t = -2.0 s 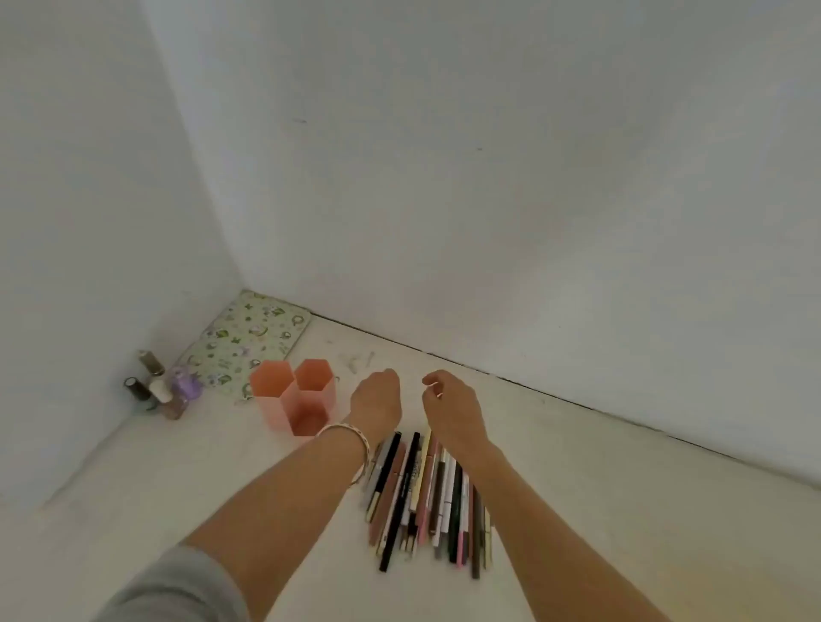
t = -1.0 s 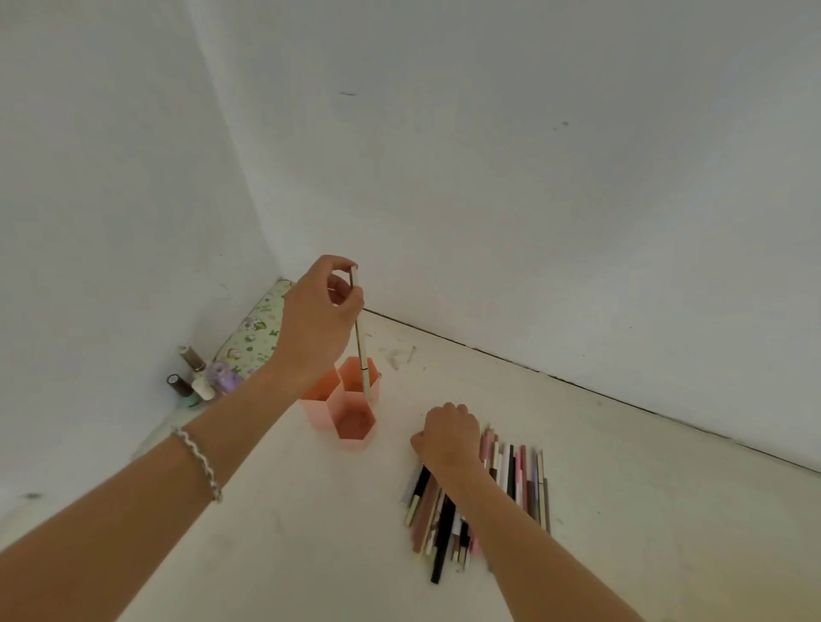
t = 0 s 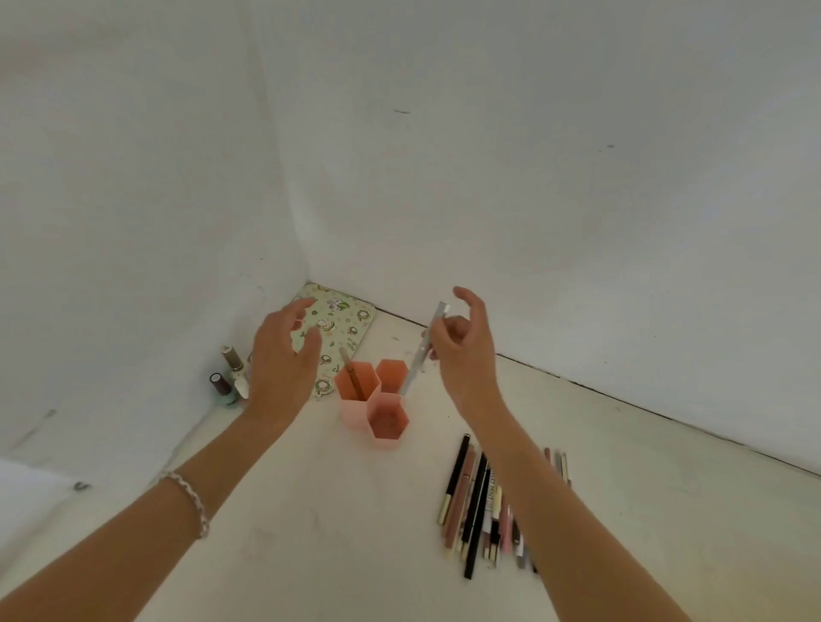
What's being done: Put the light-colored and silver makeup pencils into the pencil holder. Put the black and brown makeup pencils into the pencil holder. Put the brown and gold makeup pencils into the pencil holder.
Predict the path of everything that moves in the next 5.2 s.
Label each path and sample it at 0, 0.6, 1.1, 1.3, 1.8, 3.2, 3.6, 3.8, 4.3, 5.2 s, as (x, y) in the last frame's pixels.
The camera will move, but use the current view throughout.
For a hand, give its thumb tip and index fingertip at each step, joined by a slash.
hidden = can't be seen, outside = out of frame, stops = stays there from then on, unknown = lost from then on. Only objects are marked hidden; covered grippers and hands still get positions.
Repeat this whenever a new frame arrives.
silver makeup pencil with white end: (423, 349) (389, 377) (364, 397) stops
black makeup pencil with gold cap: (454, 478) (454, 478) (460, 439) (462, 424) (437, 362) (373, 385) stops
brown makeup pencil: hidden hidden (468, 509) (468, 509) (468, 509) (468, 509) (451, 508) (460, 465) (448, 408) (346, 314)
gold makeup pencil: hidden hidden hidden (492, 493) (492, 493) (492, 493) (492, 493) (492, 493) (489, 452) (483, 369)
left hand: (313, 329)/(313, 301) (399, 379)/(411, 368) (464, 439)/(457, 423) (469, 402)/(470, 388) (432, 322)/(436, 305) (453, 443)/(459, 433) (461, 454)/(457, 443) (472, 419)/(474, 412) (450, 357)/(454, 349) (330, 282)/(323, 265)
right hand: (438, 324)/(446, 299) (448, 359)/(447, 328) (536, 411)/(528, 387) (521, 418)/(507, 409) (453, 438)/(460, 450) (517, 372)/(511, 346) (550, 406)/(540, 386) (539, 408)/(527, 397) (483, 438)/(480, 446) (518, 327)/(519, 320)

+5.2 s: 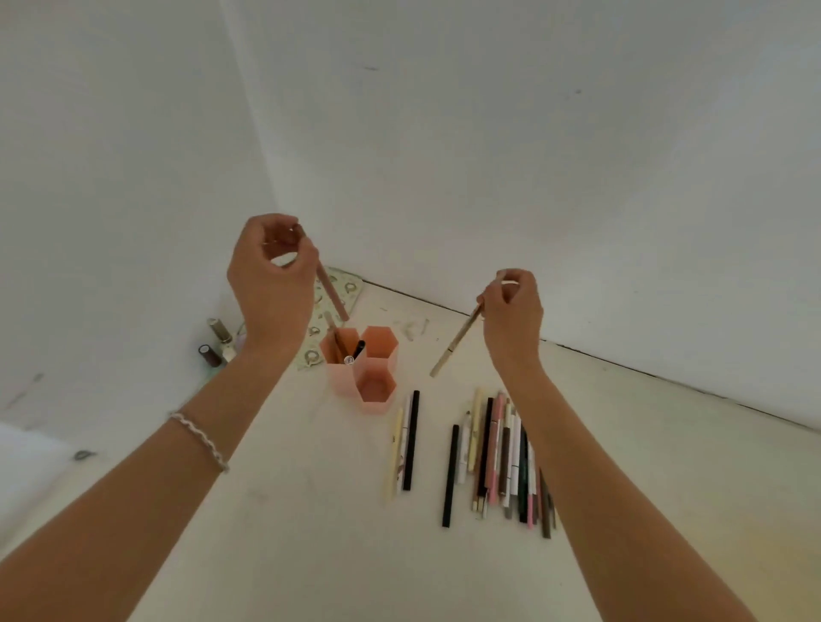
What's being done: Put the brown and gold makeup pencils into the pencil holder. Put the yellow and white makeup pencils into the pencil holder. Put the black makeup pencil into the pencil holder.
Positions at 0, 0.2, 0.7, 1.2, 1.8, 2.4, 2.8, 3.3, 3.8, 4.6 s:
brown makeup pencil: (323, 276) (330, 329) (336, 338) (342, 345) hidden hidden hidden hidden hidden hidden
gold makeup pencil: (464, 328) (432, 296) (362, 328) (351, 336) (351, 336) (351, 336) hidden hidden hidden hidden
pale yellow makeup pencil: (394, 453) (394, 453) (394, 453) (391, 461) (427, 319) (320, 271) (332, 330) (332, 330) (332, 330) hidden
slim white makeup pencil: (404, 442) (404, 442) (404, 442) (404, 442) (423, 452) (461, 318) (391, 302) (335, 343) (335, 343) hidden
black makeup pencil: (410, 440) (410, 440) (410, 440) (410, 440) (410, 440) (410, 440) (410, 440) (410, 440) (432, 461) (381, 297)
black makeup pencil: (450, 476) (450, 476) (450, 476) (450, 476) (450, 476) (450, 476) (450, 476) (450, 476) (450, 476) (440, 424)
left hand: (305, 242)/(297, 225) (320, 299)/(320, 285) (319, 353)/(337, 348) (387, 435)/(388, 426) (424, 303)/(424, 303) (318, 262)/(288, 209) (305, 315)/(308, 300) (399, 349)/(409, 345) (437, 411)/(431, 389) (370, 269)/(358, 227)
right hand: (496, 286)/(498, 278) (469, 264)/(479, 249) (359, 321)/(357, 313) (482, 340)/(469, 326) (431, 409)/(432, 407) (477, 292)/(484, 280) (406, 288)/(421, 268) (438, 317)/(435, 293) (502, 365)/(493, 348) (448, 380)/(457, 394)

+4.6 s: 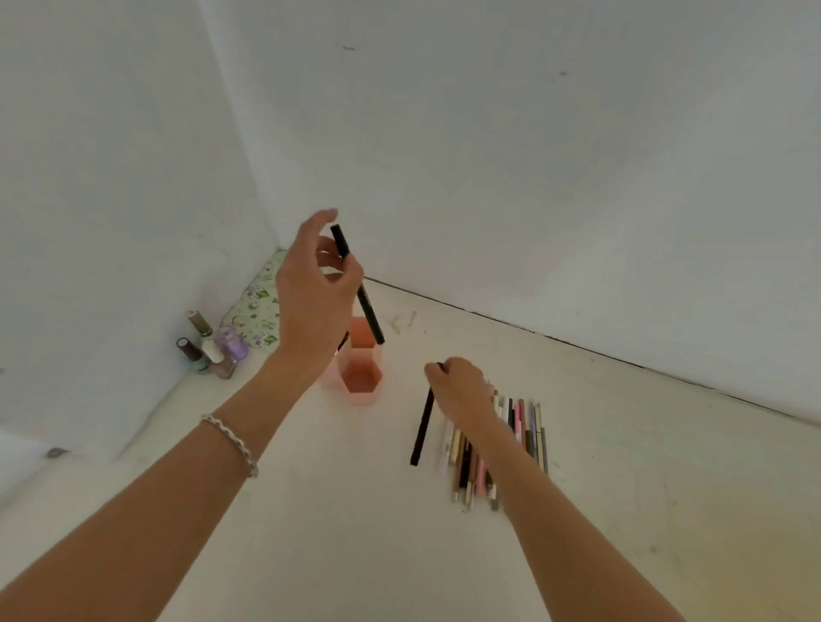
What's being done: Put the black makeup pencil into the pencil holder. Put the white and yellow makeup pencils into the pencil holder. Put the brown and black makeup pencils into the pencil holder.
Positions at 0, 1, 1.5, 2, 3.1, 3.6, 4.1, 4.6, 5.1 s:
black makeup pencil: (358, 285) (329, 321) (320, 333) stops
black makeup pencil: (426, 417) (356, 367) (323, 343) (323, 343) hidden hidden hidden hidden hidden
white makeup pencil with clear cap: (444, 442) (450, 435) (454, 431) (432, 326) hidden hidden hidden hidden hidden
yellow makeup pencil: (455, 442) (455, 442) (455, 442) (452, 427) (340, 324) (336, 329) (336, 329) (336, 329) hidden
slim brown makeup pencil with clear cap: hidden hidden (460, 458) (460, 458) (460, 458) (460, 458) (459, 446) (435, 372) (415, 347)
black makeup pencil with lettering: (466, 462) (466, 462) (466, 462) (466, 462) (466, 462) (466, 462) (466, 462) (466, 462) (462, 412)
left hand: (351, 258)/(338, 214) (345, 298)/(358, 285) (454, 417)/(446, 400) (429, 312)/(423, 271) (249, 300)/(257, 265) (446, 410)/(446, 400) (456, 415)/(449, 416) (444, 349)/(440, 333) (414, 323)/(418, 293)
right hand: (434, 373)/(443, 387) (406, 323)/(400, 302) (536, 366)/(522, 347) (458, 366)/(464, 356) (345, 312)/(336, 301) (510, 334)/(496, 310) (549, 372)/(533, 356) (476, 388)/(480, 397) (468, 367)/(469, 366)

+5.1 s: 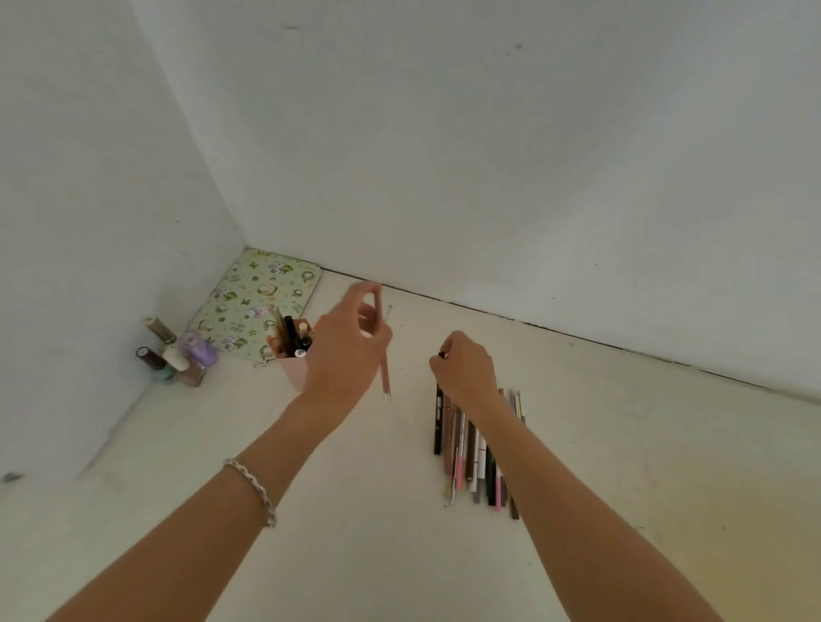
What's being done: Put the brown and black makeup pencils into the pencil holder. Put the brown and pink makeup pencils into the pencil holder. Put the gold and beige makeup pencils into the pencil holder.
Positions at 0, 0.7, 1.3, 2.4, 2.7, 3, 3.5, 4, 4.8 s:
slim brown makeup pencil with clear cap: (382, 344) (273, 337) hidden hidden hidden hidden hidden hidden hidden
black makeup pencil with lettering: (439, 407) (312, 304) (286, 330) (286, 330) hidden hidden hidden hidden hidden
rosy brown makeup pencil: (449, 439) (449, 439) (449, 439) (410, 366) (354, 307) (262, 308) hidden hidden hidden
pink makeup pencil: (460, 451) (460, 451) (460, 451) (450, 441) (453, 378) (411, 309) (321, 293) (302, 332) (302, 332)
left hand: (383, 319)/(384, 288) (213, 320)/(212, 290) (398, 375)/(404, 359) (415, 347)/(417, 310) (353, 293)/(345, 252) (257, 296)/(239, 256) (239, 311)/(235, 272) (260, 326)/(259, 298) (448, 406)/(432, 396)
right hand: (445, 360)/(446, 358) (346, 270)/(341, 251) (446, 301)/(432, 273) (461, 375)/(469, 387) (480, 324)/(471, 329) (458, 275)/(463, 266) (353, 264)/(356, 248) (336, 322)/(330, 297) (519, 359)/(501, 344)

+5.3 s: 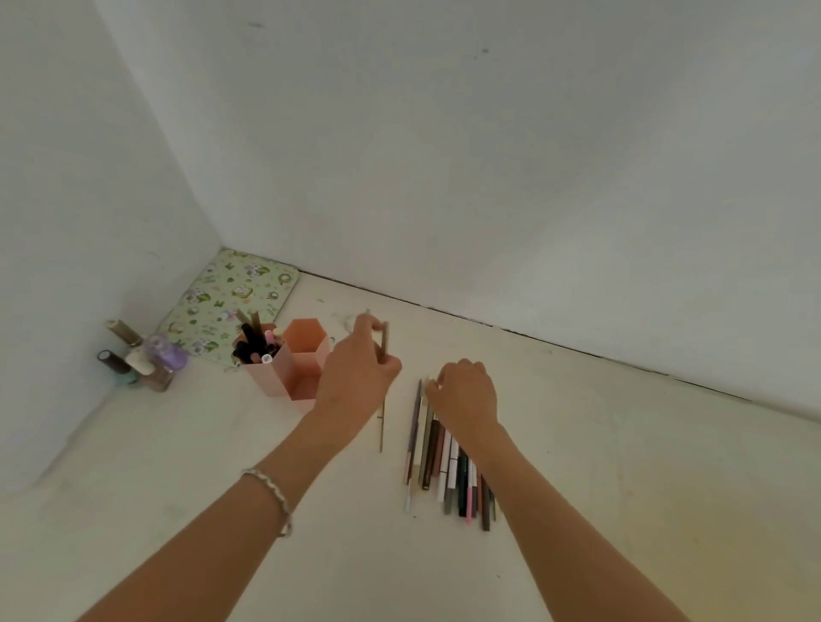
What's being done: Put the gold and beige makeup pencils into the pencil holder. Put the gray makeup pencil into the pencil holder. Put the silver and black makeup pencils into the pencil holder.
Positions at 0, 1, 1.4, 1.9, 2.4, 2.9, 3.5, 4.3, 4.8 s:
slim gold makeup pencil: (384, 386) (290, 308) (290, 308) (290, 307) (290, 307) (290, 307) (290, 307) (290, 307) hidden
beige makeup pencil: (422, 432) (370, 300) (342, 304) (311, 308) stops
gray makeup pencil with pale cap: (413, 431) (413, 431) (413, 431) (398, 412) (362, 308) (321, 315) (279, 322) stops
gray makeup pencil with silver ends: hidden (417, 432) (417, 432) (417, 432) (418, 435) (363, 299) (299, 315) stops
slim silver-gray makeup pencil: (412, 475) (412, 475) (412, 475) (412, 475) (412, 475) (412, 475) (412, 475) (389, 371) (296, 295)
black-brown makeup pencil with pale cap: (430, 453) (430, 453) (430, 453) (430, 453) (430, 453) (430, 453) (430, 453) (427, 450) (401, 331)
left hand: (389, 358)/(381, 330) (273, 262)/(268, 248) (297, 283)/(305, 276) (398, 392)/(395, 376) (360, 283)/(354, 224) (298, 290)/(298, 272) (380, 374)/(375, 365) (397, 337)/(403, 303) (296, 283)/(297, 264)
right hand: (437, 374)/(443, 386) (404, 278)/(414, 264) (338, 296)/(337, 275) (461, 335)/(448, 324) (421, 367)/(427, 382) (396, 273)/(398, 262) (423, 311)/(417, 284) (423, 402)/(433, 418) (424, 302)/(430, 287)

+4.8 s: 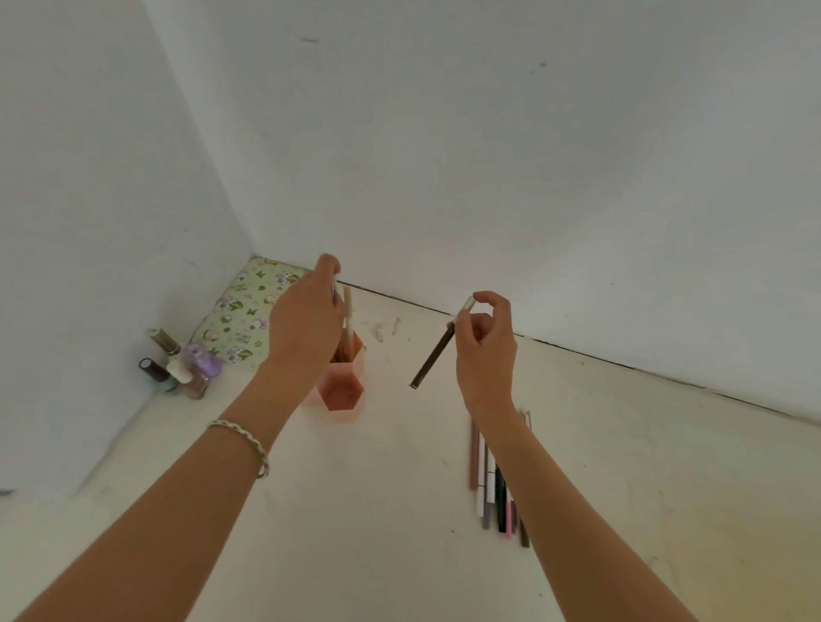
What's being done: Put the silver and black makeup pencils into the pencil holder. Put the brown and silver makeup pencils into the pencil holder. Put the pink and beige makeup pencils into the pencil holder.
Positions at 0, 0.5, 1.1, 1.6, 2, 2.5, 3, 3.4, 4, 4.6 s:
slim silver-gray makeup pencil: (337, 305) (341, 323) (341, 323) (341, 323) (341, 323) (341, 323) (341, 323) (341, 323) hidden hidden
black-brown makeup pencil with pale cap: (443, 342) (353, 337) hidden hidden hidden hidden hidden hidden hidden hidden
rosy brown makeup pencil: (473, 451) (473, 451) (473, 451) (487, 408) (498, 397) (356, 314) hidden hidden hidden hidden
silver makeup pencil with gray barrel: hidden (536, 465) (536, 465) (536, 465) (538, 482) (459, 343) (367, 326) (354, 336) (354, 336) hidden
pale pink makeup pencil: (481, 472) (481, 472) (481, 472) (481, 472) (481, 472) (481, 472) (481, 472) (481, 472) (489, 376) (398, 288)
beige-gold makeup pencil: hidden hidden (534, 475) (534, 475) (534, 475) (534, 475) (534, 475) (534, 475) (534, 475) (529, 430)
left hand: (337, 293)/(337, 274) (305, 278)/(304, 238) (474, 401)/(483, 389) (469, 362)/(475, 354) (477, 354)/(484, 342) (337, 273)/(342, 260) (296, 273)/(309, 241) (441, 391)/(446, 381) (484, 369)/(486, 343) (389, 282)/(386, 250)
right hand: (466, 314)/(472, 299) (361, 326)/(359, 314) (566, 368)/(557, 347) (548, 432)/(546, 446) (523, 413)/(532, 424) (483, 311)/(500, 287) (378, 313)/(381, 297) (494, 340)/(488, 313) (550, 439)/(544, 422) (525, 403)/(533, 378)

